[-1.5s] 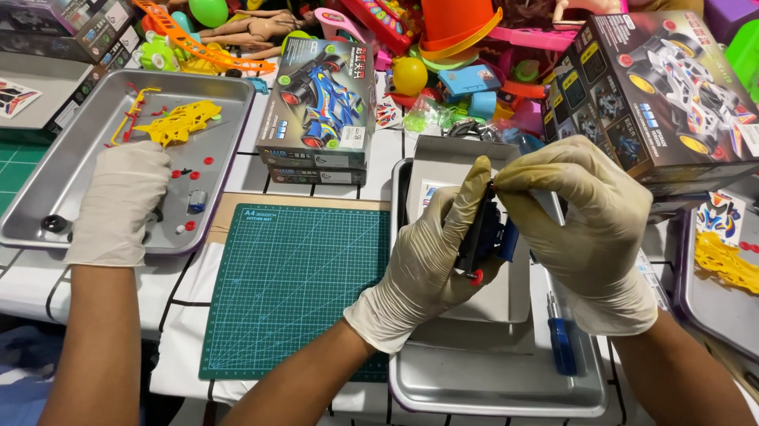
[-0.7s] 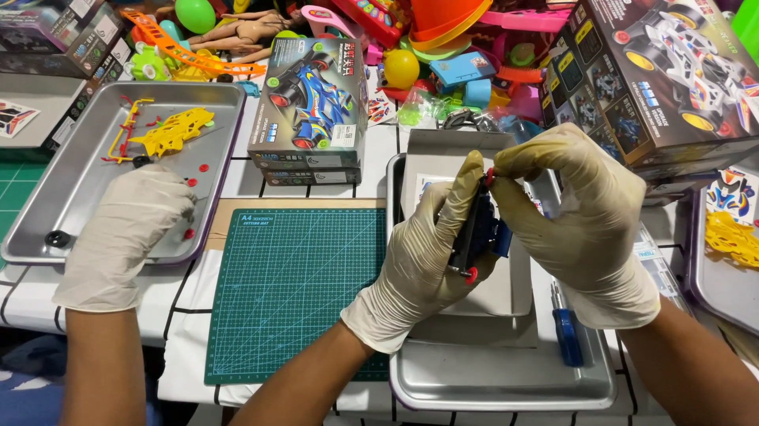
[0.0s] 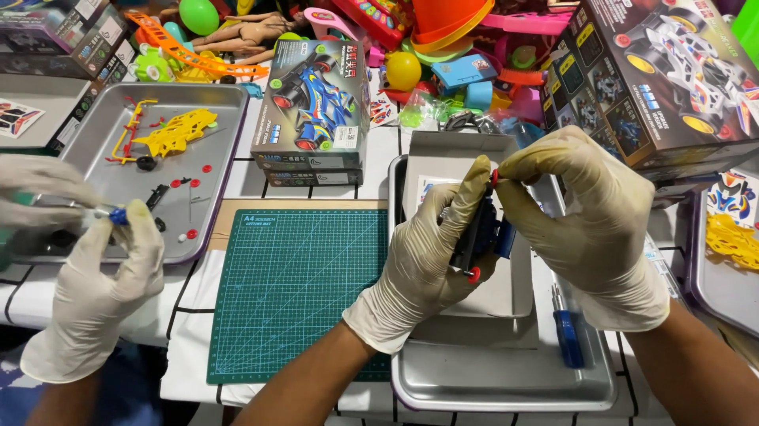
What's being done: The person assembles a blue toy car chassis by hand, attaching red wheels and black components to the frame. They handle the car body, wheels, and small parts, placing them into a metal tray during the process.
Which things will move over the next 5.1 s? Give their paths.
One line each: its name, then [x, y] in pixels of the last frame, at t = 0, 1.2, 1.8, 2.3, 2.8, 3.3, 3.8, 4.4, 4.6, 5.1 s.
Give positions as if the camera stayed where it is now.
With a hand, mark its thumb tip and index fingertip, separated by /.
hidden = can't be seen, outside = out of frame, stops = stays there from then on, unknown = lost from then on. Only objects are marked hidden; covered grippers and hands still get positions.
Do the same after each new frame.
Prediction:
right hand: [498, 165]/[516, 169] [494, 177]/[493, 167] [498, 173]/[497, 165] [504, 175]/[497, 169] [500, 177]/[500, 162] [498, 179]/[511, 167] [497, 180]/[509, 172] [496, 183]/[506, 168] [499, 175]/[510, 168] [500, 177]/[511, 172]

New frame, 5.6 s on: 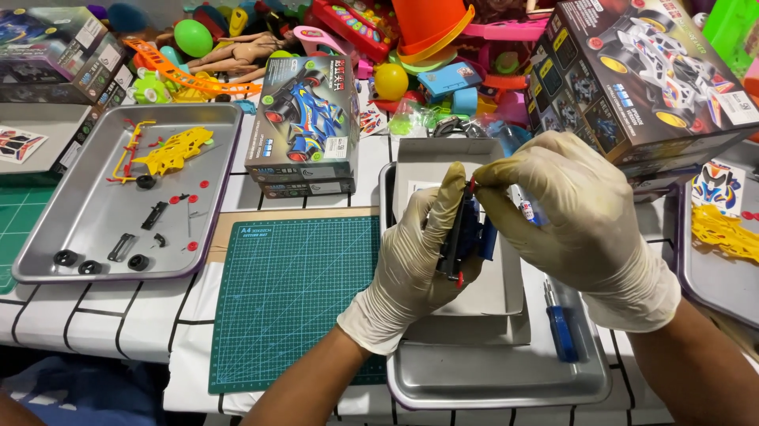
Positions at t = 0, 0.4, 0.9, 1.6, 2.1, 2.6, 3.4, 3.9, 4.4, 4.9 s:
blue toy car with black chassis and red rollers: [468, 234] [472, 236] [470, 232] [477, 243] [470, 234] [474, 244] [418, 191] [425, 188] [434, 184] [459, 188]
left hand: [466, 247]/[455, 180] [456, 247]/[462, 187] [465, 249]/[456, 184] [475, 230]/[472, 194] [464, 248]/[457, 185] [467, 242]/[471, 193] [442, 198]/[402, 150] [445, 213]/[382, 151] [468, 237]/[385, 143] [391, 199]/[375, 121]
right hand: [477, 179]/[485, 171] [481, 180]/[489, 179] [477, 178]/[492, 175] [490, 200]/[494, 194] [481, 191]/[492, 175] [493, 187]/[500, 183] [449, 257]/[435, 164] [441, 222]/[436, 158] [440, 193]/[438, 142] [513, 158]/[446, 135]

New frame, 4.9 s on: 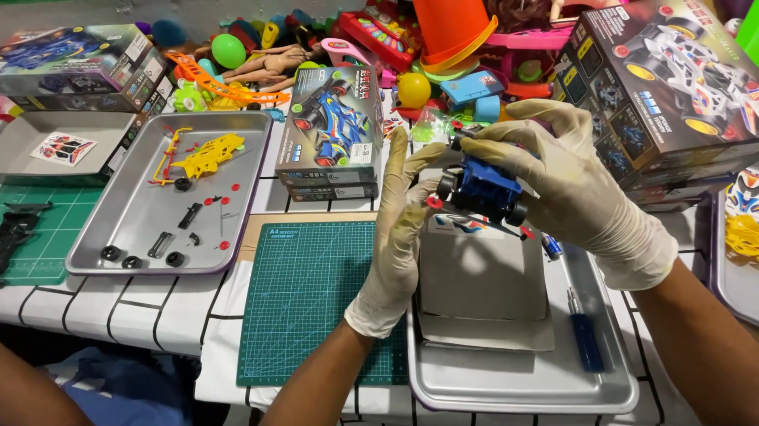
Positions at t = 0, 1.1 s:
blue toy car with black chassis and red rollers: [484, 192] [483, 224]
left hand: [420, 199]/[403, 127] [478, 240]/[457, 164]
right hand: [538, 163]/[472, 140] [536, 165]/[522, 111]

